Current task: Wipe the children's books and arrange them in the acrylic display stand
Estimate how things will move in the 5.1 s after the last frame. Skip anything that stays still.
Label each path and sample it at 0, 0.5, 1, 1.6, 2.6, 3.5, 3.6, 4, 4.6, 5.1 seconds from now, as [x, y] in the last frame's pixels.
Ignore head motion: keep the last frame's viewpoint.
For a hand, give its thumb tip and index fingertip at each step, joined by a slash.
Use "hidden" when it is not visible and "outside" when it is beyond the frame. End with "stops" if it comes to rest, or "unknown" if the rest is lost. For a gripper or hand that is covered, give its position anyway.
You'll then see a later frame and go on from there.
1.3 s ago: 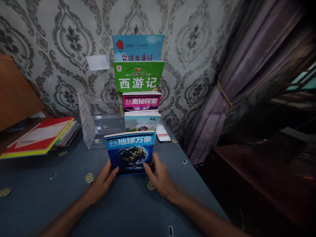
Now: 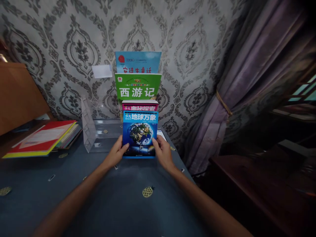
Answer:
blue children's book with Earth cover: [140, 135] [140, 120] [141, 124] [141, 129] [139, 136] stops
left hand: [130, 143]/[130, 134] [127, 130]/[127, 126] [128, 134]/[126, 135] [127, 137]/[125, 135] [126, 134]/[121, 125] [125, 133]/[121, 119] [125, 133]/[123, 121] [125, 133]/[125, 125] stops
right hand: [152, 138]/[153, 143] [152, 127]/[150, 130] [152, 131]/[153, 134] [153, 135]/[154, 137] [153, 129]/[155, 122] [155, 123]/[151, 118] [155, 122]/[152, 119] [154, 121]/[151, 120] [154, 120]/[150, 126] [154, 120]/[150, 125]

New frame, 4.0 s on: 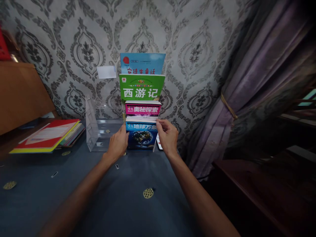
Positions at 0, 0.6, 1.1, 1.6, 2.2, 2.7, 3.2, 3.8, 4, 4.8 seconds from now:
blue children's book with Earth cover: [142, 136] [141, 135] [142, 135] [142, 135] [142, 135] [141, 135] [141, 135] [141, 136] [140, 135] [132, 136]
left hand: [127, 133]/[127, 125] [128, 133]/[128, 126] [127, 133]/[128, 126] [127, 134]/[128, 131] [126, 134]/[128, 129] [124, 134]/[128, 133] [124, 136]/[127, 134] [124, 137]/[128, 134] [124, 137]/[127, 134] [112, 135]/[117, 134]
right hand: [157, 122]/[154, 121] [157, 121]/[152, 127] [157, 121]/[152, 126] [156, 121]/[153, 122] [156, 121]/[153, 122] [155, 122]/[154, 124] [156, 122]/[154, 124] [155, 124]/[155, 120] [150, 127]/[150, 118] [134, 133]/[133, 121]

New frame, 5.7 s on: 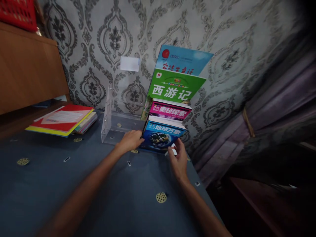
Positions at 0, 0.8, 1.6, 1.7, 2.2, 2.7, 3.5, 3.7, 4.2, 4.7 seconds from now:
left hand: [143, 140]/[141, 138] [144, 139]/[142, 138] [144, 139]/[142, 139] [144, 139]/[142, 139] [139, 139]/[139, 135] [136, 136]/[139, 134] [121, 151]/[126, 147] [114, 149]/[119, 145] [85, 131]/[87, 126] [68, 130]/[65, 124]
right hand: [169, 146]/[175, 137] [169, 146]/[177, 136] [169, 147]/[176, 137] [169, 147]/[176, 137] [171, 148]/[176, 139] [169, 151]/[173, 143] [160, 166]/[163, 175] [149, 174]/[156, 183] [147, 172]/[154, 181] [147, 171]/[153, 182]

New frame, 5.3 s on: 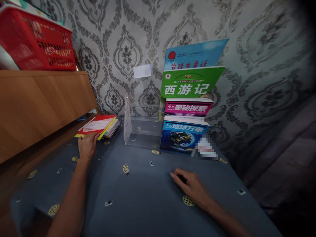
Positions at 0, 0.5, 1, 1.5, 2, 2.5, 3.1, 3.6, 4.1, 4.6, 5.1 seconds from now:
red hidden-picture puzzle book: [97, 125] [97, 125] [99, 133] [100, 136] [106, 159] [137, 181] [138, 181] [136, 180] stops
left hand: [98, 135]/[98, 134] [98, 135]/[98, 134] [103, 145]/[103, 139] [92, 151]/[100, 143] [110, 177]/[113, 170] [155, 195]/[153, 187] [115, 171]/[113, 169] [116, 159]/[120, 154] [109, 156]/[119, 153] [110, 156]/[120, 153] [116, 156]/[120, 153]
right hand: [170, 172]/[178, 183] [171, 172]/[179, 184] [171, 172]/[179, 184] [172, 172]/[180, 184] [172, 174]/[180, 184] [173, 173]/[178, 184] [165, 178]/[160, 177] [163, 177]/[160, 177] [104, 192]/[103, 186] [113, 169]/[112, 162] [118, 163]/[122, 157]

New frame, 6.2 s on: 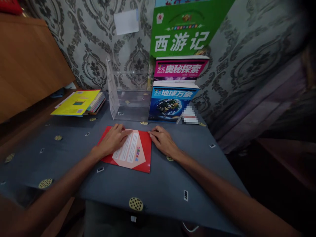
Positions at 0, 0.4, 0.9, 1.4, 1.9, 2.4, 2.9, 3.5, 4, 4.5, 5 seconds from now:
red hidden-picture puzzle book: [126, 148] [126, 148] [126, 148] [126, 148] [126, 148] [128, 139] [122, 144] [136, 150] [136, 155] [134, 152] [134, 152]
left hand: [127, 136]/[132, 132] [136, 163]/[151, 174] [141, 142]/[151, 142] [143, 137]/[150, 135] [125, 168]/[134, 154] [121, 145]/[124, 146] [121, 131]/[116, 141] [119, 134]/[117, 139] [116, 133]/[119, 135] [114, 132]/[118, 128] [114, 133]/[118, 128]
right hand: [150, 134]/[146, 137] [150, 135]/[147, 136] [152, 130]/[152, 139] [153, 131]/[147, 129] [149, 136]/[147, 136] [150, 137]/[147, 138] [151, 135]/[149, 131] [149, 133]/[148, 136] [149, 136]/[148, 133] [115, 149]/[112, 145] [135, 139]/[131, 132]

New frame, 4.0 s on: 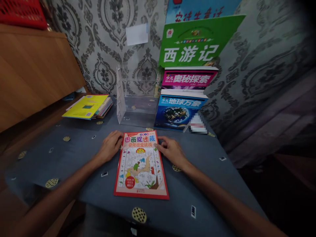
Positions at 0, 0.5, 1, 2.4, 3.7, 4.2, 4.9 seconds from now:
left hand: [122, 139]/[124, 140] [119, 137]/[124, 133] [120, 137]/[123, 133] [149, 147]/[152, 145] [142, 141]/[146, 138] [138, 137]/[144, 135] [117, 133]/[120, 121]
right hand: [154, 144]/[154, 140] [120, 154]/[117, 150] [140, 146]/[136, 138] [170, 204]/[158, 196] [148, 206]/[131, 196] [142, 181]/[131, 176] [121, 136]/[119, 133]

